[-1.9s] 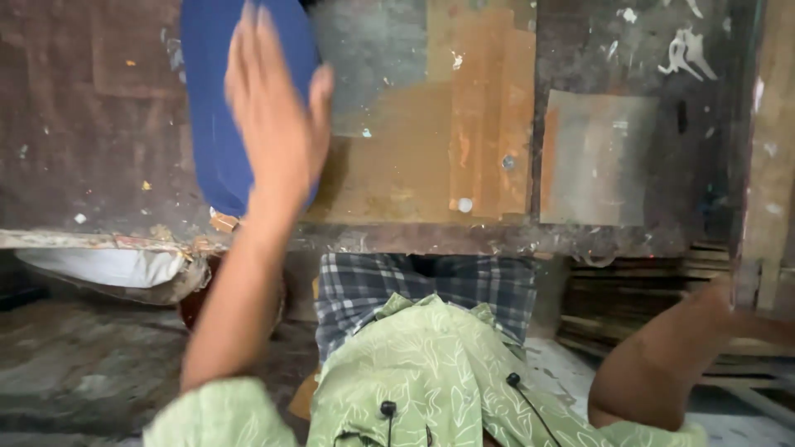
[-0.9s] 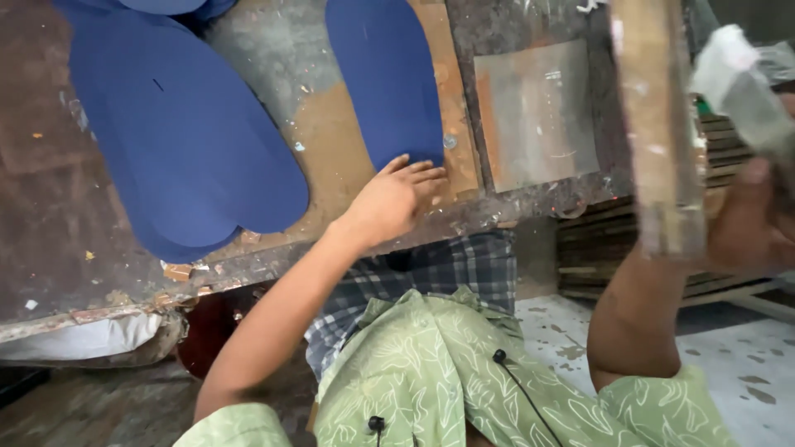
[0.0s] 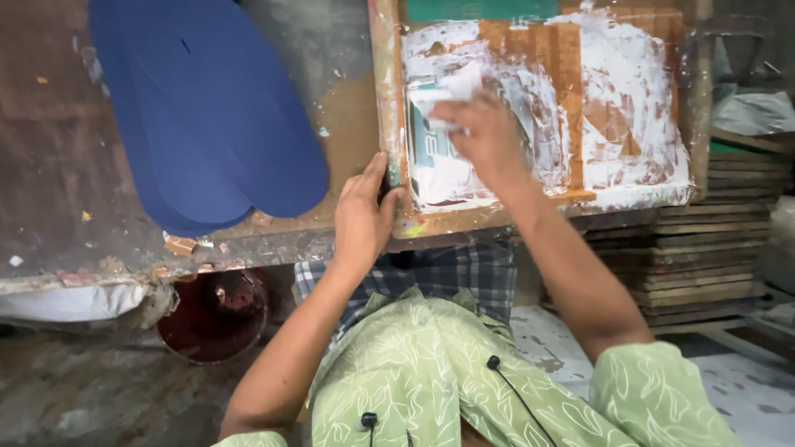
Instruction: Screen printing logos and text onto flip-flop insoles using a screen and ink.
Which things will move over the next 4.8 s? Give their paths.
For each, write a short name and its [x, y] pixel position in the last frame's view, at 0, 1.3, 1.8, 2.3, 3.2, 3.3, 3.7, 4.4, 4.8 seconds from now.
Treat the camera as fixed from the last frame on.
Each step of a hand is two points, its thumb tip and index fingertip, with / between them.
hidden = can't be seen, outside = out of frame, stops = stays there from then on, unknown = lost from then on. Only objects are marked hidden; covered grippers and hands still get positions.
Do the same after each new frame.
wooden screen printing frame: [542, 106] hidden [679, 144] [710, 157] [693, 153] [662, 137] [545, 93] [532, 97] [586, 102]
small ink-covered squeegee: [450, 102] hidden [769, 146] [794, 153] [775, 148] [732, 148] [463, 184] [436, 175] [578, 165]
blue flip-flop insole: [248, 109] [248, 109] [332, 91] [320, 95] [427, 82] [422, 70] stops

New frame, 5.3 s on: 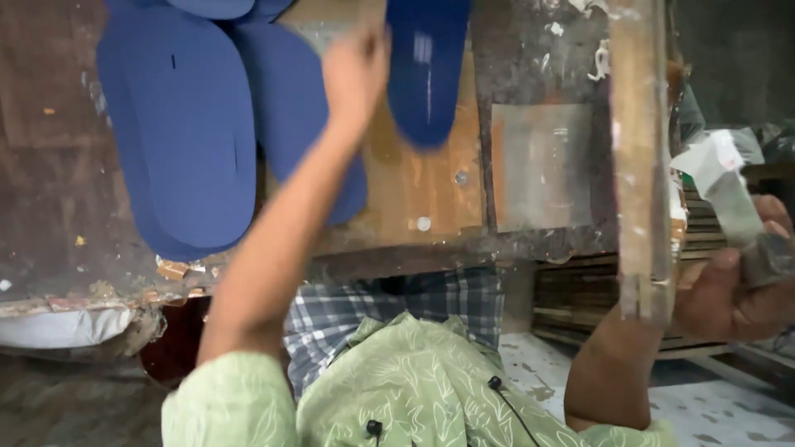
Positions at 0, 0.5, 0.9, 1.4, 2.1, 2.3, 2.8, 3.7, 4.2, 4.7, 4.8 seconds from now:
wooden screen printing frame: [646, 155] [677, 145] [683, 163] [671, 161] [678, 173] [659, 162] [520, 101] [514, 112] [629, 137] [685, 137] [685, 144]
small ink-covered squeegee: [727, 192] [750, 137] [768, 157] [762, 154] [769, 158] [743, 155] [464, 184] [437, 202] [704, 161] [762, 150] [760, 144]
blue flip-flop insole: [292, 112] [307, 95] [388, 69] [332, 102] [424, 88] [420, 93] hidden hidden [417, 91] hidden hidden
left hand: [383, 23]/[375, 26] [349, 179]/[366, 139] [448, 156]/[452, 124] [399, 179]/[401, 165] [441, 200]/[465, 171] [457, 214]/[470, 183] [390, 172]/[363, 140] [395, 188]/[377, 147] [391, 99]/[381, 96] [356, 50]/[352, 20] [368, 124]/[370, 84]
right hand: [743, 241]/[764, 220] [788, 203]/[781, 177] [780, 209]/[765, 171] [772, 199]/[766, 160] [772, 204]/[737, 160] [745, 201]/[777, 173] [484, 202]/[469, 177] [458, 219]/[438, 197] [710, 219]/[736, 199] [765, 226]/[756, 213] [762, 221]/[756, 204]

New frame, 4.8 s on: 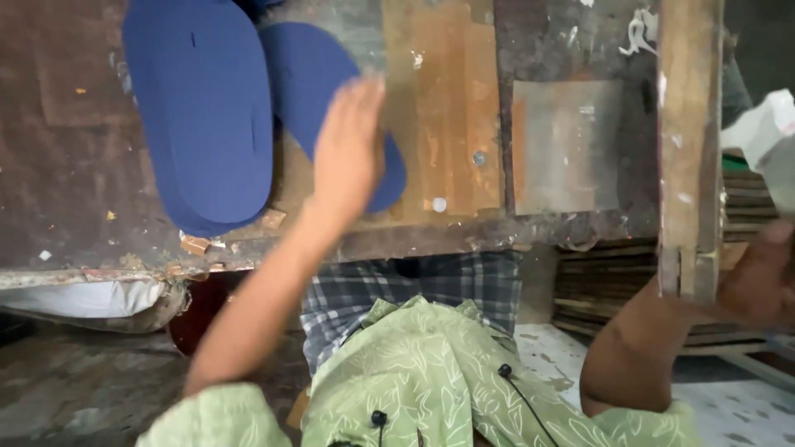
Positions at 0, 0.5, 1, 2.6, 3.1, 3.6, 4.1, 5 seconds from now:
wooden screen printing frame: [691, 143] [677, 168] [617, 144] [654, 133] [661, 137] [668, 142] [695, 163] [535, 108]
small ink-covered squeegee: [768, 143] [769, 167] [652, 159] [747, 165] [752, 152] [756, 139] [791, 153] [447, 109]
blue flip-flop insole: [317, 106] [429, 66] [433, 97] [425, 93] hidden hidden hidden hidden
blue flip-flop insole: [201, 106] [201, 106] [201, 106] [201, 106] [201, 106] [408, 110] [436, 91] hidden
left hand: [373, 123]/[376, 84] [446, 161]/[467, 131] [469, 205]/[477, 163] [399, 101]/[386, 85] [263, 21]/[221, 1] [445, 205]/[437, 173] [458, 196]/[473, 170] [400, 195]/[383, 154]
right hand: [770, 221]/[765, 205] [779, 215]/[755, 185] [660, 200]/[680, 174] [757, 217]/[776, 204] unknown

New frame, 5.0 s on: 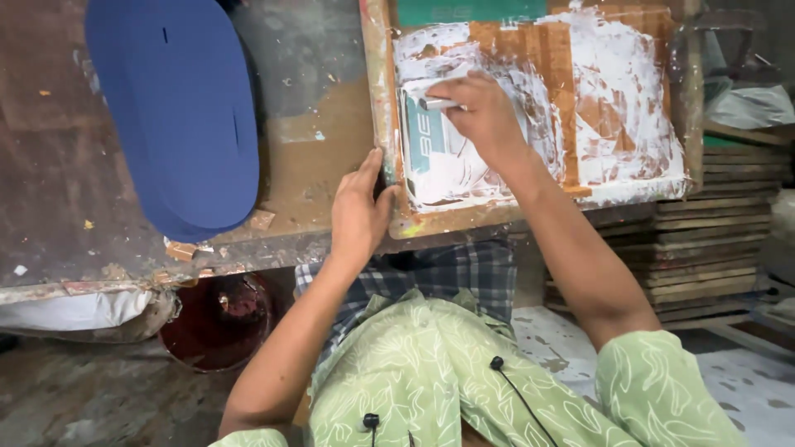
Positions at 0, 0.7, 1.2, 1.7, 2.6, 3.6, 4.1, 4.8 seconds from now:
wooden screen printing frame: [534, 99] [603, 114] [728, 109] [714, 122] [682, 152] [532, 98] [527, 107] [527, 98]
small ink-covered squeegee: [442, 101] [629, 152] [766, 131] [767, 131] [770, 133] [480, 63] [498, 172] [443, 157]
blue flip-flop insole: hidden [413, 82] [344, 14] hidden hidden hidden hidden hidden
blue flip-flop insole: [180, 106] [180, 106] [180, 106] [257, 112] [417, 71] hidden hidden hidden
left hand: [395, 192]/[376, 150] [412, 118]/[402, 82] [283, 7]/[277, 25] [306, 216]/[301, 184] [462, 171]/[472, 141] [396, 170]/[380, 146] [406, 170]/[380, 147] [391, 186]/[371, 148]
right hand: [444, 114]/[433, 99] [627, 189]/[642, 180] [772, 178]/[780, 162] unknown

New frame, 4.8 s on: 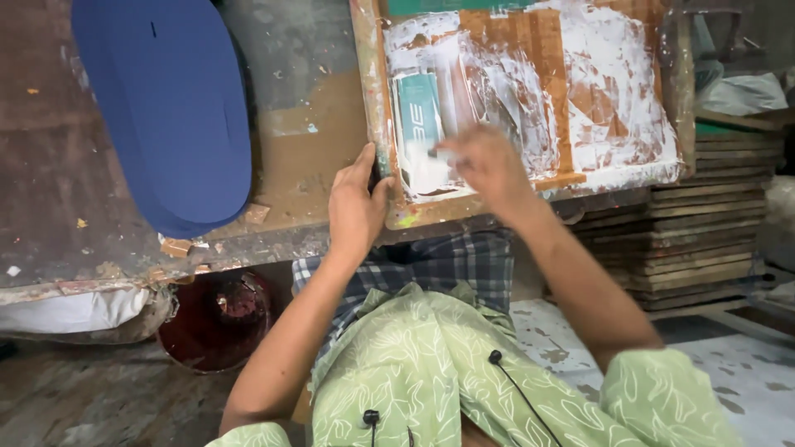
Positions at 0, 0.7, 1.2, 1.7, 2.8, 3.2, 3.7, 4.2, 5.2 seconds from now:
wooden screen printing frame: [524, 89] [529, 94] [673, 113] [743, 101] [696, 148] [540, 90] [523, 86] [526, 91] [723, 97]
small ink-covered squeegee: [441, 151] [455, 185] [766, 145] [794, 117] [780, 123] [461, 170] [431, 89] [451, 188] [779, 126]
blue flip-flop insole: [171, 102] [171, 102] [171, 102] [171, 102] [420, 76] hidden hidden hidden hidden
left hand: [389, 183]/[368, 144] [403, 187]/[390, 144] [392, 99]/[381, 85] unknown
right hand: [455, 162]/[443, 149] [479, 204]/[461, 180] [769, 208]/[794, 179] outside [790, 178]/outside [482, 192]/[465, 172] [442, 103]/[425, 96] [475, 207]/[456, 183] [759, 192]/[768, 164]

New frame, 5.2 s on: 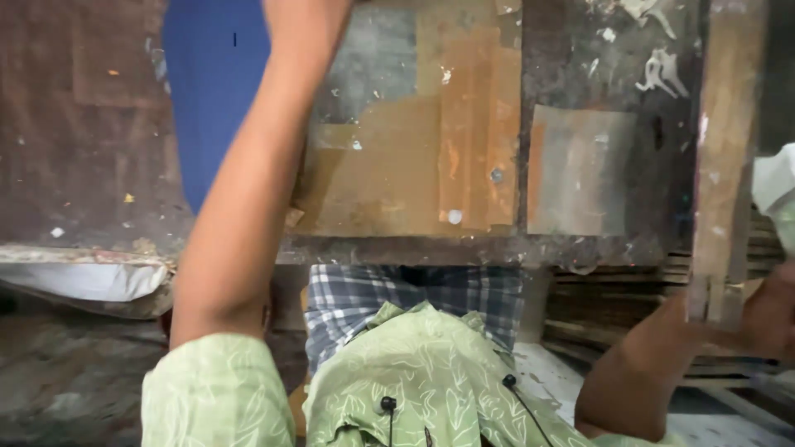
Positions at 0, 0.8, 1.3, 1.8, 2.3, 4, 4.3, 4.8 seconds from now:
wooden screen printing frame: [728, 161] [707, 194] [640, 170] [552, 135] [551, 134] [723, 154] [702, 160] [706, 196]
small ink-covered squeegee: [778, 192] [792, 197] [665, 192] [483, 203] [458, 157] [770, 181] [764, 159] [794, 193]
blue flip-flop insole: [221, 93] [462, 86] [471, 107] hidden hidden hidden hidden hidden
blue flip-flop insole: hidden [237, 104] [237, 104] [237, 104] [237, 104] [237, 104] [285, 109] [462, 87]
right hand: [757, 250]/[766, 226] outside/[791, 207] [679, 222]/[693, 194] [488, 224]/[481, 202] [467, 170]/[454, 160] [794, 240]/[783, 241] [776, 234]/[772, 227] outside

